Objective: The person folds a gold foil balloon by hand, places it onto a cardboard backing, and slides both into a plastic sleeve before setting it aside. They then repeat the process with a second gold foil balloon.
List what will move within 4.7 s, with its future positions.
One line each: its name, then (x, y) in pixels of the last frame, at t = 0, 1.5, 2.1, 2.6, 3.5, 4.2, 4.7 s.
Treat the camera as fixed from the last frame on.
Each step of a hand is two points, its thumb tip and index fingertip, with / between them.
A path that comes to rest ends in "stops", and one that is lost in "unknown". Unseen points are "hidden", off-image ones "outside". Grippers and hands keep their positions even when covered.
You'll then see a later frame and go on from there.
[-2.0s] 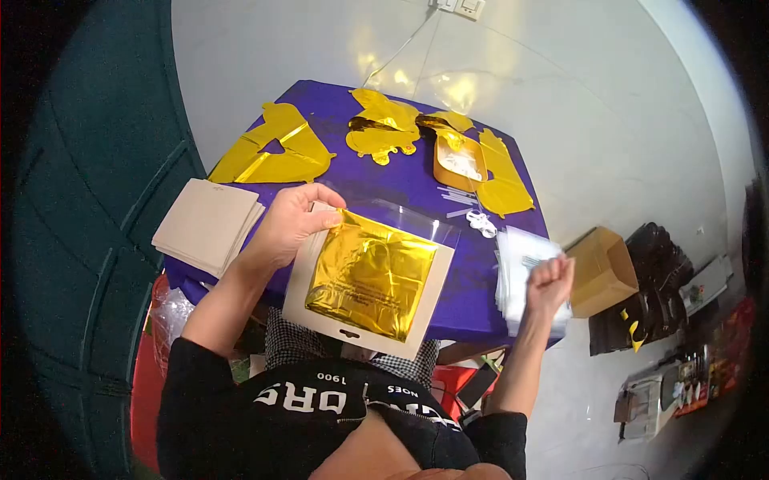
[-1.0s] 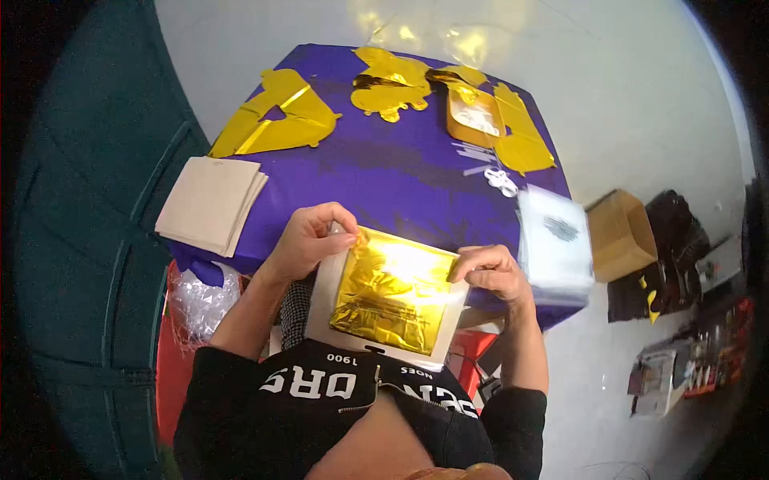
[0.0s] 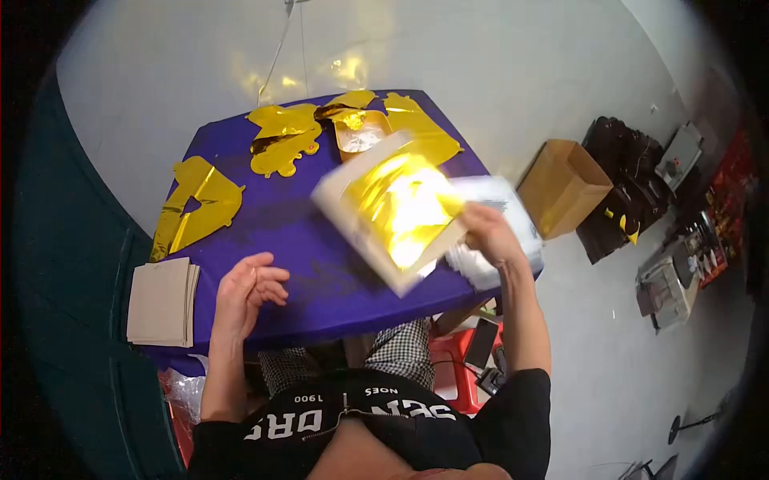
gold foil letter A balloon: (204, 206) (204, 206) (204, 206) (198, 197) (198, 195) (44, 286) (109, 207)
left hand: (253, 266)/(271, 259) (142, 375)/(151, 376) (196, 239)/(192, 230) (216, 219)/(213, 221) (221, 217)/(218, 212) unknown
right hand: (462, 215)/(457, 224) (287, 232)/(280, 245) (282, 239)/(281, 254) (280, 239)/(281, 259) (229, 228)/(225, 208) (229, 233)/(230, 210) (206, 233)/(214, 180)

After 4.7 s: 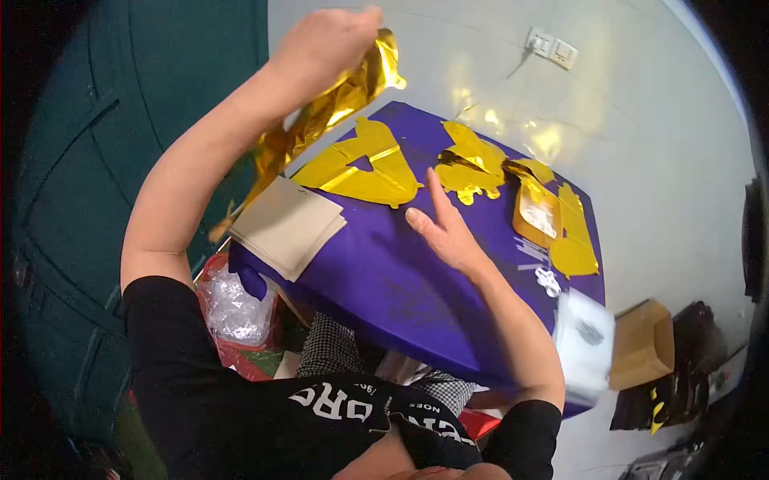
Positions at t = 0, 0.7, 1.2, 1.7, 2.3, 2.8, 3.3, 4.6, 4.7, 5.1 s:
gold foil letter A balloon: (322, 114) (448, 238) (432, 261) (459, 290) (441, 291) (437, 285) (436, 277) (431, 285) stops
left hand: (369, 36)/(358, 30) (539, 137)/(508, 125) (452, 145)/(441, 137) (432, 283)/(448, 234) (375, 301)/(414, 268) (386, 291)/(418, 257) (386, 283)/(411, 248) (451, 187)/(461, 181) (456, 190)/(462, 183) (461, 189)/(457, 186)
right hand: (408, 213)/(432, 171) (483, 260)/(474, 255) (502, 267)/(495, 276) (507, 280)/(511, 290) (504, 289)/(511, 293) (462, 249)/(471, 223) (495, 264)/(505, 240) (447, 233)/(451, 219) stops

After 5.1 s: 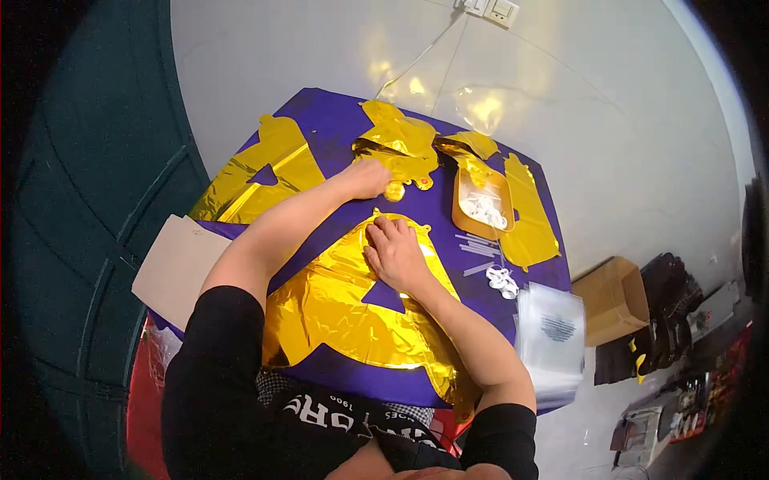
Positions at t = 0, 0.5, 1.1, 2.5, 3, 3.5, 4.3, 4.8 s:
crumpled gold foil letter balloon: (400, 162) (398, 162) (390, 157) (383, 222) (398, 238) (478, 152) (491, 149) (506, 163)
left hand: (385, 185)/(380, 181) (385, 184)/(380, 182) (385, 170)/(381, 171) (364, 159)/(367, 156) (361, 154)/(367, 156) (442, 103)/(452, 96) (360, 179)/(362, 179) (356, 182)/(364, 180)
right hand: (369, 250)/(373, 231) (375, 240)/(374, 231) (398, 171)/(401, 168) (414, 288)/(408, 281) (423, 308)/(420, 300) (490, 231)/(490, 226) (522, 180)/(523, 187) (539, 188)/(543, 188)

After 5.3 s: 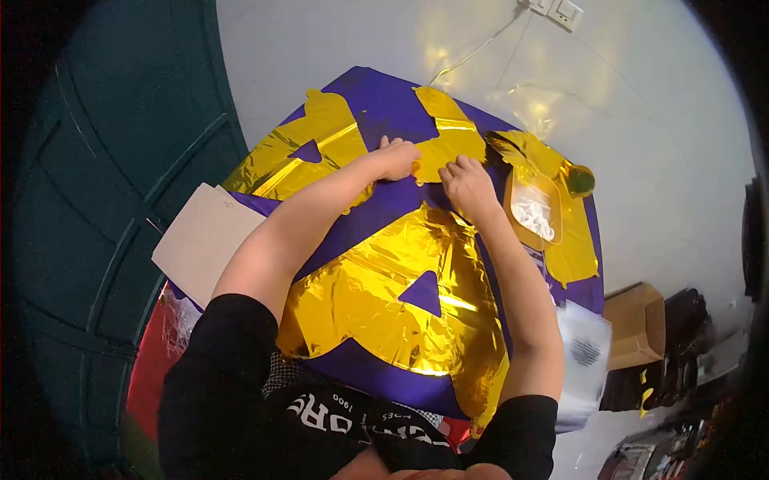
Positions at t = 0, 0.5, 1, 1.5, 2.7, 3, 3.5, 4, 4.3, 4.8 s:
gold foil letter L balloon: (457, 139) (455, 140) (455, 140) (457, 140) (457, 139) (454, 136) (458, 128) (464, 177) (468, 247) (467, 260)
left hand: (405, 165)/(417, 162) (410, 155)/(420, 154) (417, 161)/(416, 163) (417, 158)/(412, 160) (406, 172)/(416, 173) (430, 166)/(432, 165) (465, 164)/(464, 149) (462, 151)/(456, 129) (463, 127)/(448, 117) (452, 102)/(440, 111)
right hand: (449, 183)/(447, 177) (438, 177)/(435, 173) (434, 169)/(438, 173) (442, 180)/(435, 177) (432, 167)/(440, 173) (457, 143)/(459, 145) (461, 151)/(462, 146) (477, 252)/(474, 246) (476, 354)/(466, 341) (459, 365)/(450, 350)

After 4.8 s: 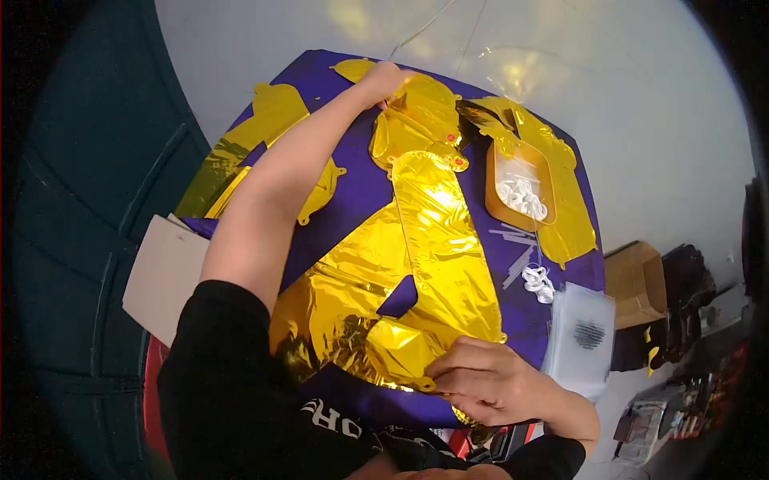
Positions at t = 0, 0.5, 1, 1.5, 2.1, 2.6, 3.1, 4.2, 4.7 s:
gold foil letter L balloon: (447, 276) (448, 350) (409, 394) stops
left hand: (414, 73)/(402, 85) (349, 423)/(418, 363) (318, 422)/(322, 424) (283, 400)/(292, 402) (267, 395)/(285, 388) (337, 473)/(372, 435) (346, 430)/(362, 402) (325, 436)/(332, 416) (312, 420)/(314, 402)
right hand: (449, 399)/(436, 387) (411, 420)/(406, 417) (461, 410)/(465, 390) (484, 373)/(488, 352) (491, 370)/(492, 349) (495, 372)/(503, 349) (482, 384)/(487, 363) (573, 235)/(570, 224) (457, 144)/(475, 141)

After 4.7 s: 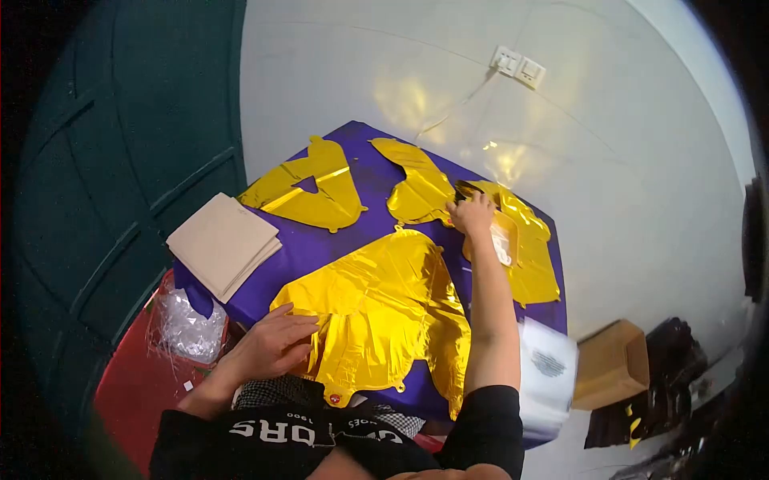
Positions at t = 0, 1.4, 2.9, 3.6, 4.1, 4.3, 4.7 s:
crumpled gold foil letter balloon: (507, 202) (507, 230) (377, 299) (370, 308) (369, 315) stops
folded gold foil letter balloon: (473, 192) (416, 217) (384, 272) (389, 283) (384, 286) (382, 285) (378, 283)
left hand: (305, 349)/(315, 327) (340, 262)/(304, 170) (316, 315)/(315, 326) (303, 315)/(305, 322) (305, 332)/(308, 337) (302, 335)/(306, 340) (303, 339)/(308, 344)

